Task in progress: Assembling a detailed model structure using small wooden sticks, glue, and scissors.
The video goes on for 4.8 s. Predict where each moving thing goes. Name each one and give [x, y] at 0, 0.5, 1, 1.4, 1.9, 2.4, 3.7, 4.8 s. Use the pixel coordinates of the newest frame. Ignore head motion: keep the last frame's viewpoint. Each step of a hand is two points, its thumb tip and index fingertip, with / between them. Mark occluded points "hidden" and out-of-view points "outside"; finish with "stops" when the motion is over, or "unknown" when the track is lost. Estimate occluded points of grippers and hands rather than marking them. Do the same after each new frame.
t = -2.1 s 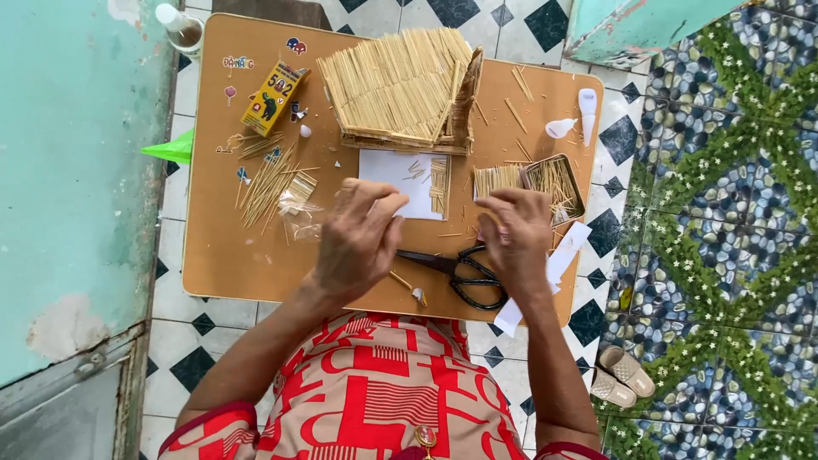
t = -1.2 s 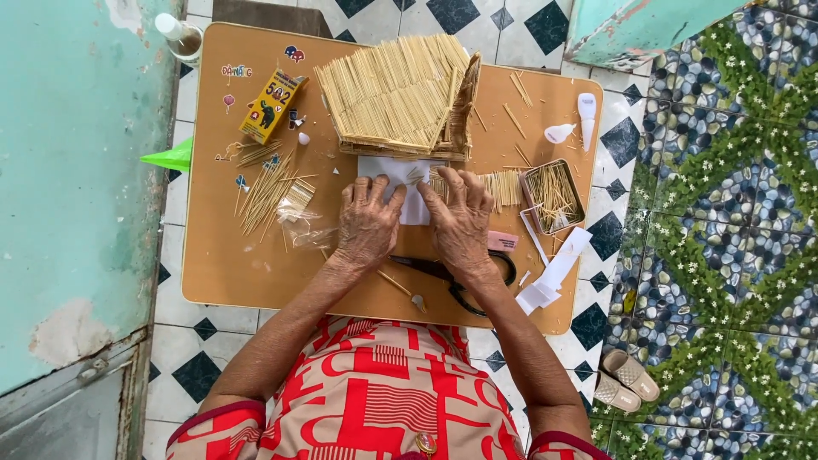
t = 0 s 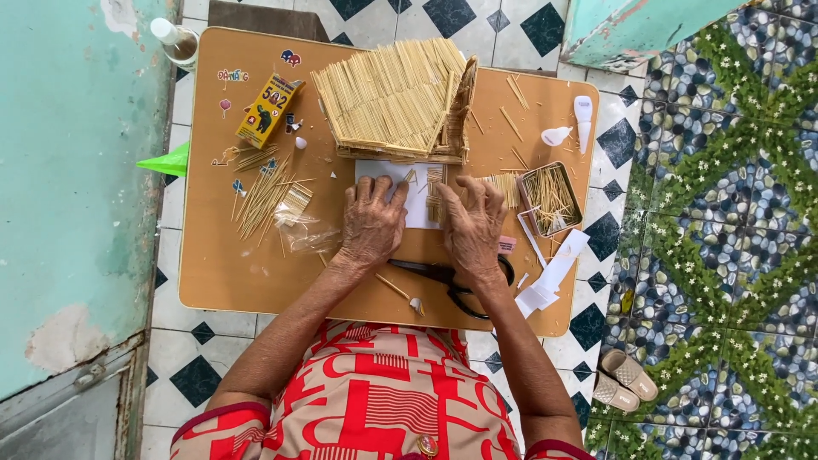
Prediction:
left hand: [401, 209]/[403, 183] [405, 206]/[404, 176] [401, 206]/[403, 178] [402, 206]/[402, 183] [412, 185]/[406, 182] [411, 187]/[407, 186] [398, 196]/[404, 185] [407, 197]/[415, 185]
right hand: [454, 208]/[435, 185] [442, 215]/[422, 192] [428, 212]/[418, 188] [443, 209]/[432, 180] [449, 220]/[432, 197] [435, 217]/[423, 195] [443, 213]/[426, 193] [438, 215]/[424, 184]

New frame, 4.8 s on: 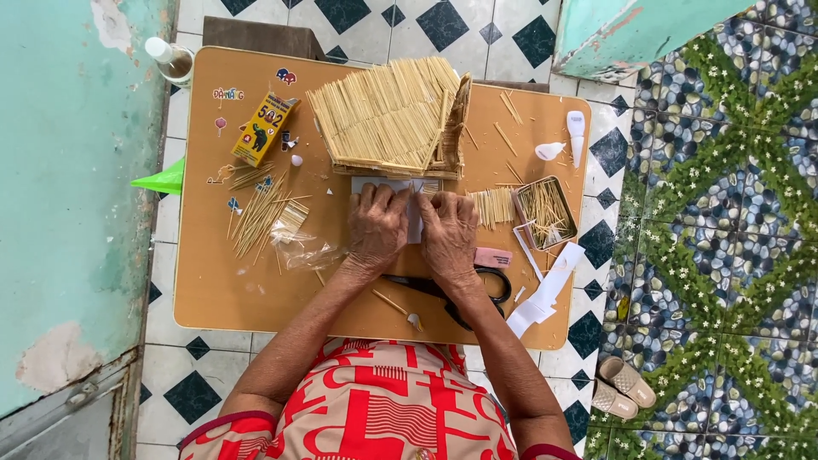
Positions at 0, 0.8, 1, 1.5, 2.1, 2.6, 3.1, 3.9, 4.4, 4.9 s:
left hand: [400, 205]/[408, 192] [395, 212]/[401, 201] [393, 213]/[401, 203] [396, 210]/[405, 198] [402, 206]/[408, 197] [400, 207]/[408, 197] [402, 207]/[410, 195] [401, 204]/[410, 191] [401, 208]/[406, 197] [432, 241]/[440, 238]
right hand: [430, 222]/[416, 191] [424, 231]/[408, 210] [425, 227]/[409, 204] [434, 226]/[417, 198] [424, 217]/[412, 191] [432, 225]/[417, 206] [434, 224]/[422, 197] [432, 225]/[421, 202] [517, 205]/[506, 182] [524, 169]/[521, 161]

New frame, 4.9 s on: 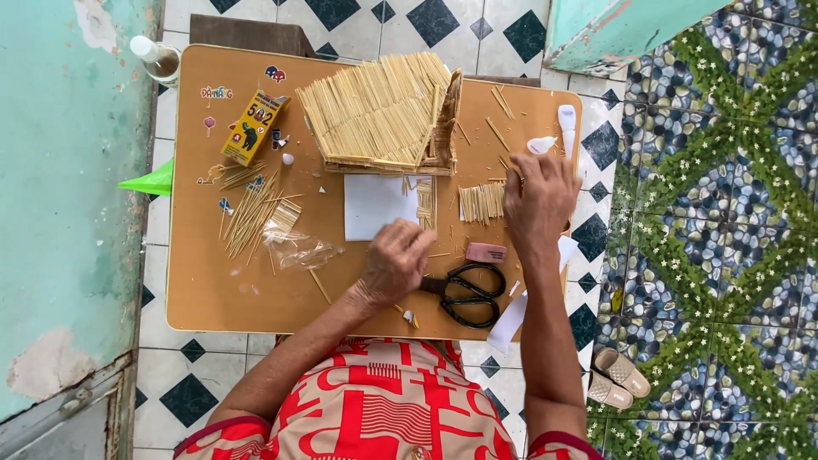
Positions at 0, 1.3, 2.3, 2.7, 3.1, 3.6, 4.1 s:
small bunch of thin wooden sticks: [502, 103] [491, 101] [470, 144] [449, 172] [444, 177] [453, 190] [437, 186]
left hand: [424, 240]/[432, 236] [436, 256]/[441, 250] [436, 194]/[444, 177] [449, 176]/[448, 161] [445, 170]/[445, 167] [454, 196]/[451, 189] [437, 189]/[434, 187]
right hand: [514, 165]/[510, 157] [506, 102]/[510, 110] [473, 145]/[472, 143] [453, 182]/[451, 174] [441, 193]/[444, 183] [443, 205]/[448, 202] [497, 121]/[500, 117]

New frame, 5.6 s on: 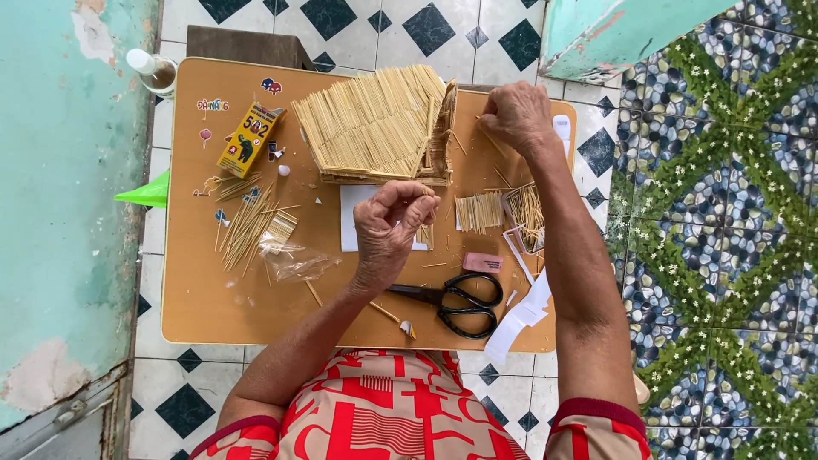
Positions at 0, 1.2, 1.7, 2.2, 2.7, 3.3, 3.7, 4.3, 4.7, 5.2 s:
small bunch of thin wooden sticks: [435, 194] [451, 177] [467, 168] [472, 175] [475, 181] [479, 181] [478, 183] [484, 195] [488, 197] [483, 194]
left hand: [434, 206]/[431, 198] [449, 192]/[448, 178] [466, 174]/[463, 167] [474, 191]/[466, 179] [477, 191]/[474, 183] [482, 200]/[479, 186] [481, 191]/[476, 180] [484, 211]/[481, 194] stops
right hand: [491, 117]/[492, 119] [507, 120]/[505, 108] [472, 169]/[474, 158] [472, 179]/[482, 146] [472, 185]/[482, 173] [475, 187]/[483, 170] [481, 181]/[474, 166] [486, 201]/[484, 183] [487, 200]/[493, 192] [487, 191]/[483, 185]

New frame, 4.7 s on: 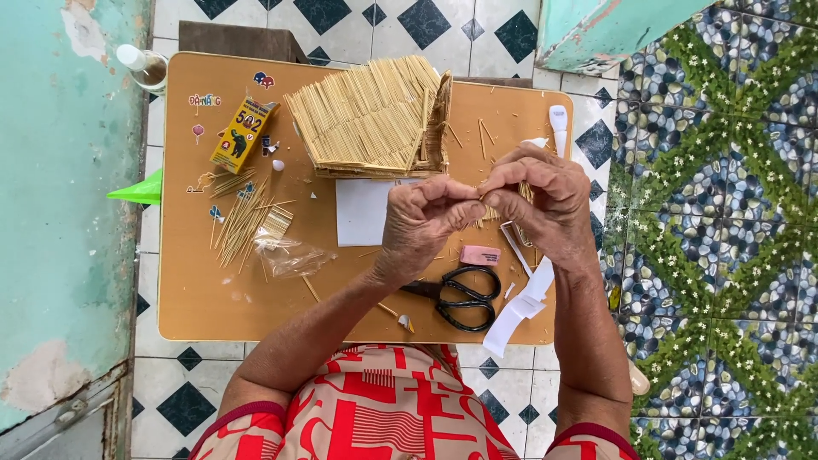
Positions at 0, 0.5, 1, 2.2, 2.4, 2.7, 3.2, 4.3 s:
small bunch of thin wooden sticks: [483, 194] [477, 191] [469, 175] [469, 175] [474, 177] [479, 181] [481, 186] [511, 181]
left hand: [485, 207]/[480, 191] [483, 204]/[479, 195] [478, 188]/[471, 179] [469, 183]/[469, 180] [478, 187]/[475, 183] [482, 191]/[481, 185] [485, 193]/[484, 188] [496, 176]/[493, 179]
right hand: [481, 197]/[488, 188] [481, 187]/[478, 182] [467, 208]/[468, 196] [471, 201]/[470, 202] [474, 202]/[478, 205] [480, 203]/[483, 207] [486, 209]/[490, 213] [531, 191]/[520, 195]

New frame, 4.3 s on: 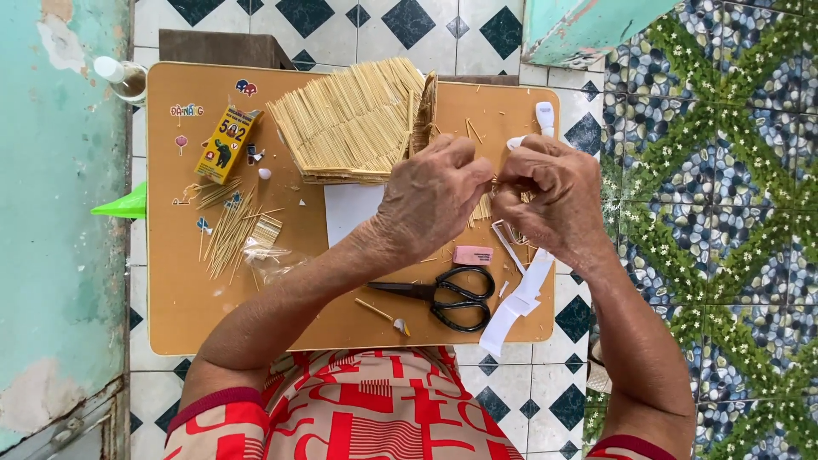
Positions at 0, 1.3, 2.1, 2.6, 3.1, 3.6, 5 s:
small bunch of thin wooden sticks: [495, 180] [499, 179] [496, 192] [500, 177] [497, 146] [471, 152] [469, 142]
left hand: [480, 176]/[477, 178] [489, 179]/[486, 185] [478, 182]/[496, 200] [488, 179]/[498, 184] [498, 159]/[500, 151] [460, 150]/[470, 141] [464, 166]/[467, 155]
right hand: [515, 189]/[504, 194] [508, 185]/[506, 196] [513, 193]/[506, 201] [515, 171]/[515, 180] [496, 149]/[504, 144] [467, 154]/[473, 155] [464, 154]/[476, 149]

